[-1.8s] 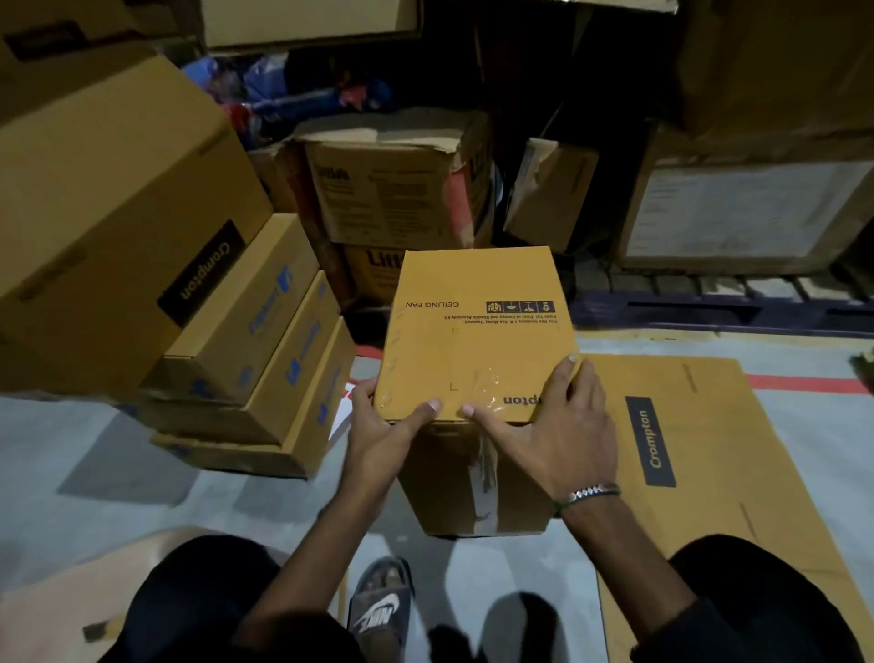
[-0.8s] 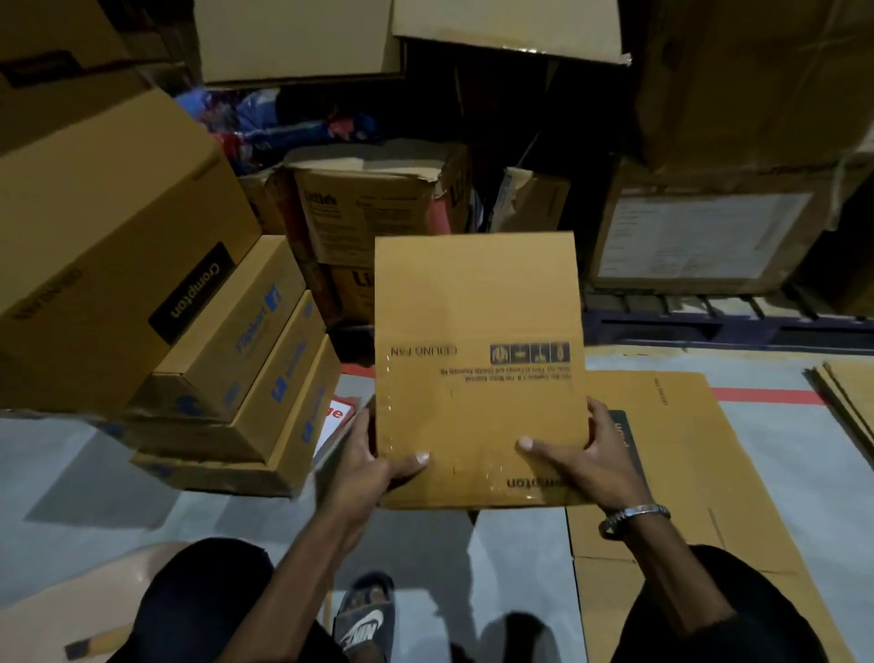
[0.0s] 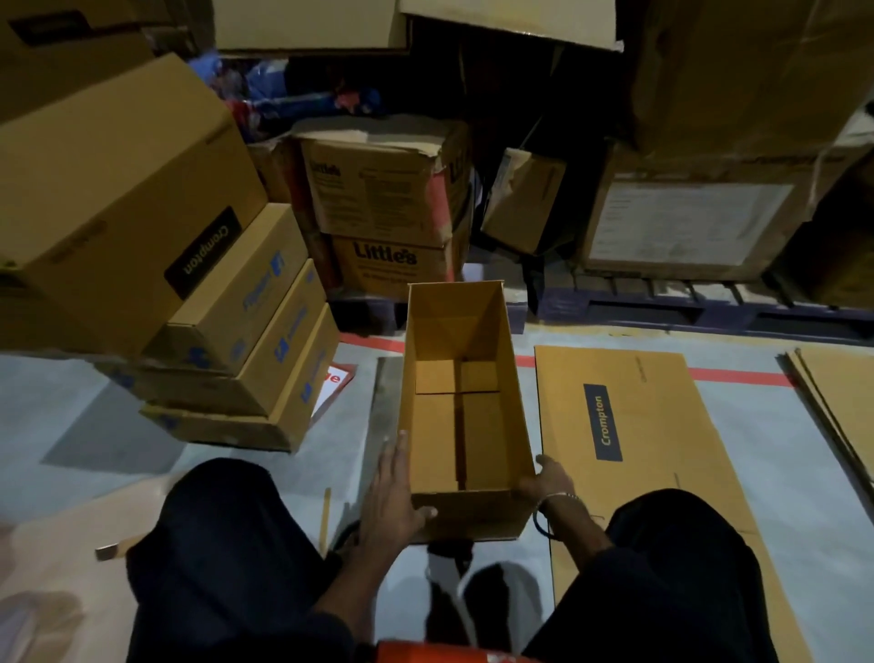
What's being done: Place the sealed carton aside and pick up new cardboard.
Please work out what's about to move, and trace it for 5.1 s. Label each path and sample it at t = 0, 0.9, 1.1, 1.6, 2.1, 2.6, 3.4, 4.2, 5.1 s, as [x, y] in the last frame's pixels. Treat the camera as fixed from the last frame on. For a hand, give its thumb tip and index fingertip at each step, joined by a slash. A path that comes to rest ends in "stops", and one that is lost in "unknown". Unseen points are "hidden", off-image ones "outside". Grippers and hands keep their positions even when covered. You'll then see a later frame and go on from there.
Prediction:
taped Crompton ceiling fan carton: [464, 410] [470, 404] [468, 403] [462, 402] [460, 408] [468, 419] [458, 415] [458, 421] [417, 345]
left hand: [440, 510]/[399, 431] [423, 467]/[416, 417] [431, 461]/[420, 414] [429, 452]/[402, 396] [422, 458]/[400, 425] [454, 460]/[447, 420] [434, 485]/[439, 463] [441, 478]/[399, 459] [469, 372]/[458, 388]
right hand: [514, 489]/[533, 466] [570, 447]/[569, 450] [565, 447]/[573, 429] [497, 380]/[490, 343] [480, 335]/[477, 284] [476, 381]/[476, 338] [478, 459]/[459, 422] [464, 470]/[513, 457] [470, 325]/[463, 281]

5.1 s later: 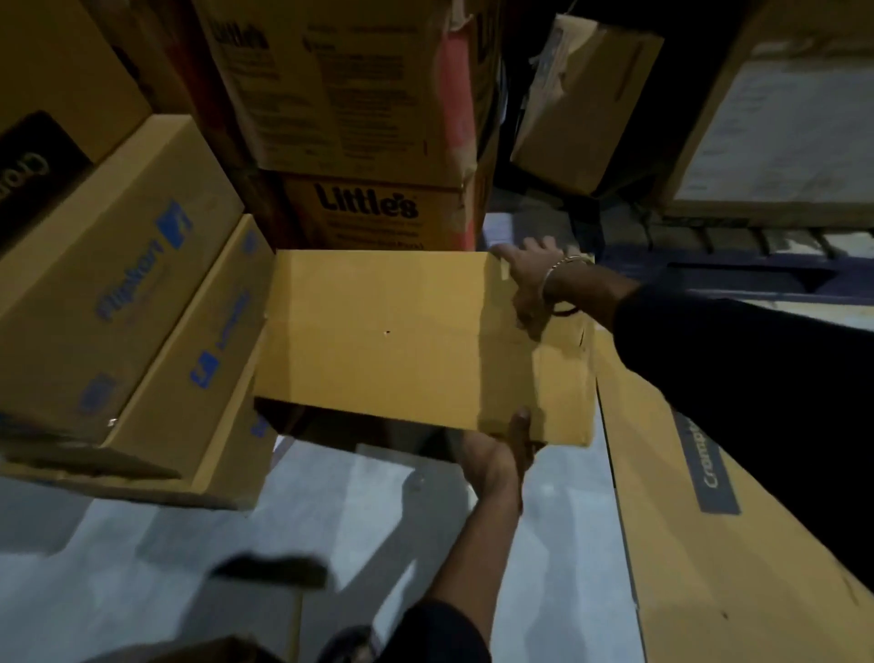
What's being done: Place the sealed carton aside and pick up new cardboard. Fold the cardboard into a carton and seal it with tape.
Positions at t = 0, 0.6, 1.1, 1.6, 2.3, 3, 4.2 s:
taped Crompton ceiling fan carton: [426, 350] [408, 332] [402, 335] [378, 340] stops
foldable Crompton cardboard carton: [731, 533] [731, 533] [731, 533] [731, 533] [731, 533] [773, 501] [585, 503]
left hand: [519, 403]/[498, 422] [417, 357]/[409, 386] [391, 355]/[377, 366] [568, 487]/[539, 477] [621, 604]/[598, 582] [662, 515]/[603, 505] [557, 482]/[546, 427]
right hand: [516, 320]/[500, 242] [455, 342]/[482, 297] [455, 341]/[477, 307] [587, 478]/[617, 449] [632, 589]/[696, 562] [785, 491]/[796, 521] [807, 515]/[802, 502]

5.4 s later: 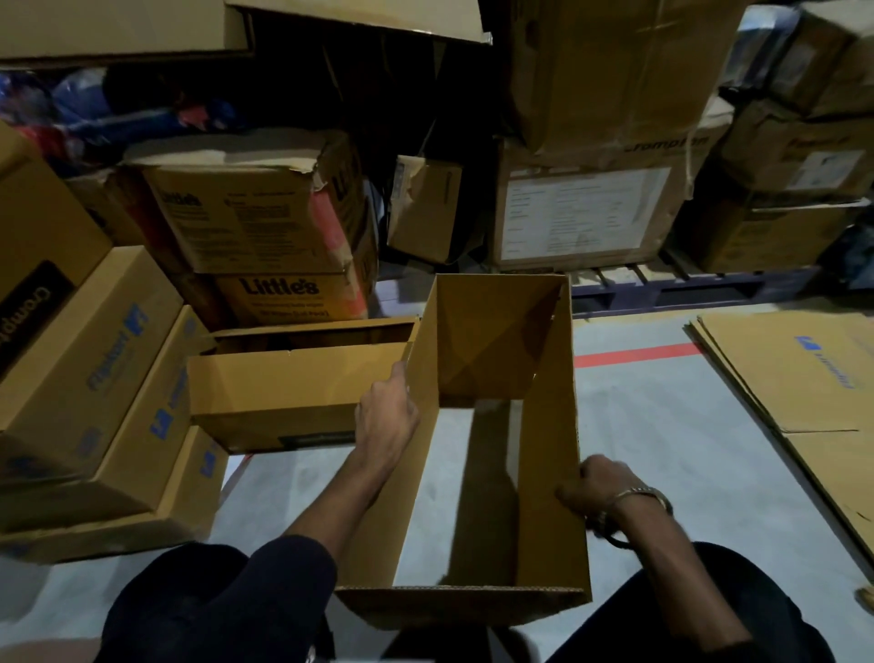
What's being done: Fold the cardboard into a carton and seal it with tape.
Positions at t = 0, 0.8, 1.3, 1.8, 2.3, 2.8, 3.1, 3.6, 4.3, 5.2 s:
foldable Crompton cardboard carton: [478, 451] [470, 459] [484, 456] [484, 450] [482, 448] [498, 456] [509, 457] [490, 466] [459, 476] [400, 491]
left hand: [409, 385]/[404, 361] [448, 561]/[445, 556] [483, 521]/[425, 476] [441, 510]/[388, 409] [428, 501]/[382, 410] [434, 482]/[432, 418] [469, 486]/[463, 433] [484, 513]/[478, 443] [404, 488]/[376, 440] [308, 472]/[316, 446]
right hand: [556, 479]/[574, 478] [561, 457]/[564, 433] [576, 463]/[585, 430] [549, 416]/[560, 370] [511, 346]/[529, 274] [510, 413]/[512, 359] [520, 387]/[533, 346] [530, 435]/[526, 414] [453, 498]/[506, 525] [350, 526]/[370, 560]

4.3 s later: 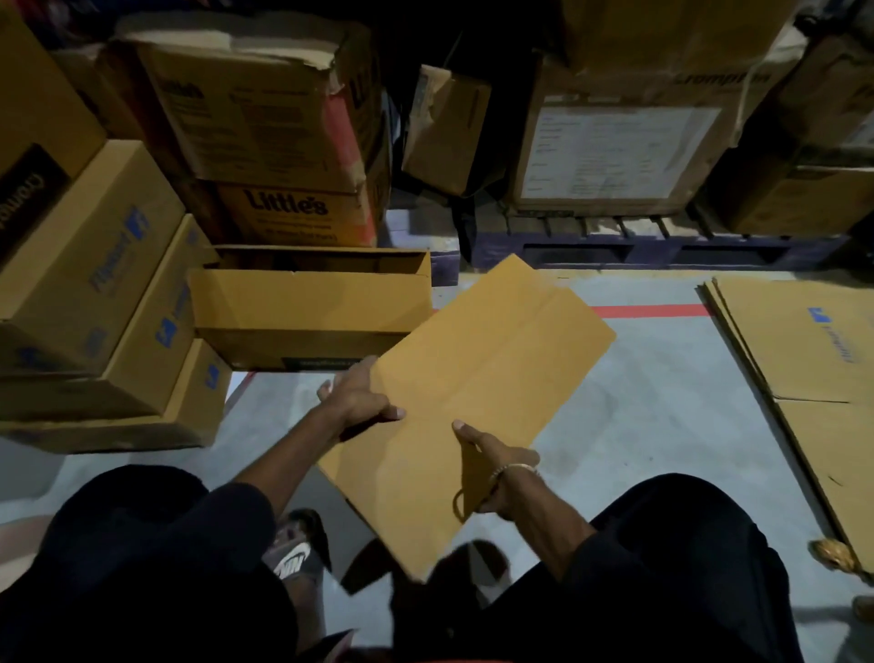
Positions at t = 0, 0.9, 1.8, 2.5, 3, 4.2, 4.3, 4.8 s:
foldable Crompton cardboard carton: [462, 407] [404, 415] [403, 422] [416, 431] [416, 431] [406, 426] [406, 425] [403, 410]
roll of clear tape: hidden hidden hidden outside outside [337, 364] [344, 361] [395, 379]
small knife with tan handle: outside outside outside outside outside [474, 349] [476, 353] [456, 360]
left hand: [408, 413]/[382, 366] [315, 390]/[323, 367] [365, 432]/[348, 396] outside outside [370, 381]/[382, 374] [366, 380]/[380, 374] [405, 375]/[416, 390]
right hand: [454, 427]/[499, 457] [354, 442]/[371, 474] [420, 427]/[441, 392] outside outside [482, 371]/[481, 374] [484, 379]/[481, 378] [464, 376]/[476, 359]

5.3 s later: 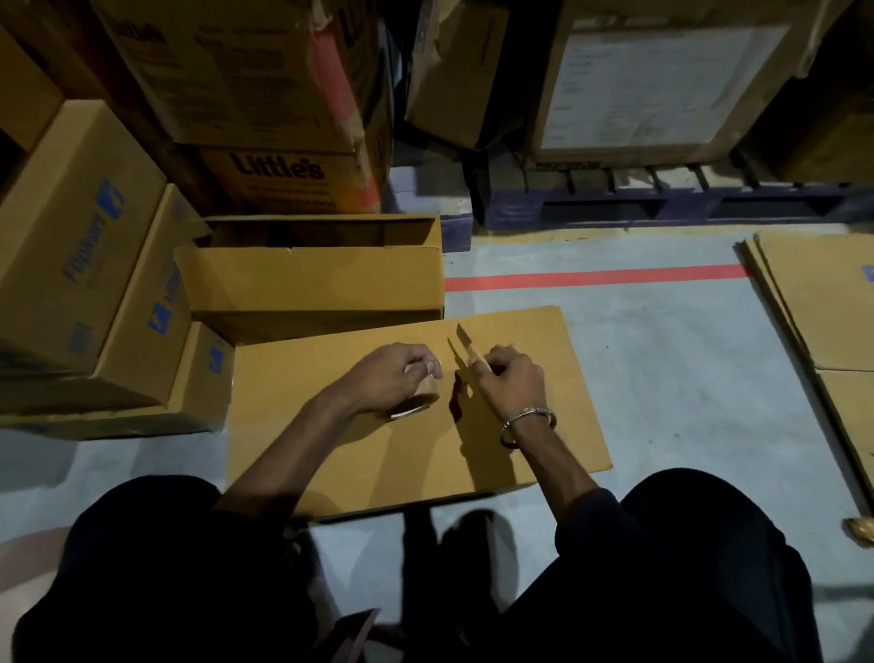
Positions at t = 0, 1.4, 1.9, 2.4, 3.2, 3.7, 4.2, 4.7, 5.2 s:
roll of clear tape: [411, 392] [421, 384] [417, 392] [358, 392] [297, 398] [305, 396] [306, 395] [302, 406] [289, 407]
small knife with tan handle: [472, 350] [456, 357] stops
left hand: [430, 360]/[439, 377] [456, 376]/[442, 338] [446, 387]/[421, 397] [394, 398]/[359, 398] [339, 395]/[282, 409] [344, 396]/[291, 408] [345, 395]/[298, 404] [353, 395]/[316, 391] [328, 404]/[312, 406]
right hand: [480, 359]/[482, 370] [458, 386]/[465, 375] [487, 388]/[494, 375] [559, 381]/[569, 368] [597, 370]/[620, 371] [584, 377]/[590, 390] [562, 372]/[568, 362] [424, 424]/[468, 378] [370, 447]/[412, 388]

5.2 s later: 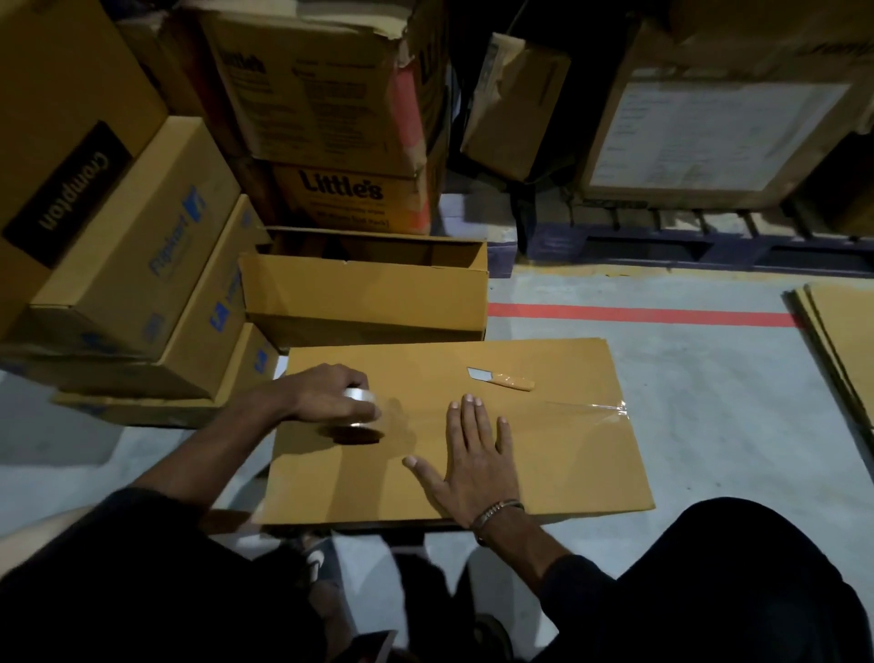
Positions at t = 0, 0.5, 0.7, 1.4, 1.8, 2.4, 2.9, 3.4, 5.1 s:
roll of clear tape: [352, 407] [268, 413] [242, 410] [220, 428] [241, 436] [245, 441] [228, 448] [229, 449] [218, 434]
small knife with tan handle: [500, 379] [500, 379] [500, 379] [500, 379] [500, 379] [500, 379] [500, 379] [494, 375] [260, 439]
left hand: [381, 410]/[364, 411] [298, 425]/[270, 424] [280, 410]/[244, 411] [268, 414]/[232, 428] [278, 418]/[241, 431] [267, 422]/[254, 434] [259, 424]/[251, 430] [254, 420]/[269, 417] [232, 422]/[239, 423]
right hand: [415, 457]/[457, 404] [410, 459]/[460, 400] [410, 459]/[460, 400] [409, 459]/[460, 401] [380, 458]/[436, 406] [241, 469]/[274, 413] [236, 462]/[265, 411] [503, 394]/[509, 366] [247, 450]/[257, 449]

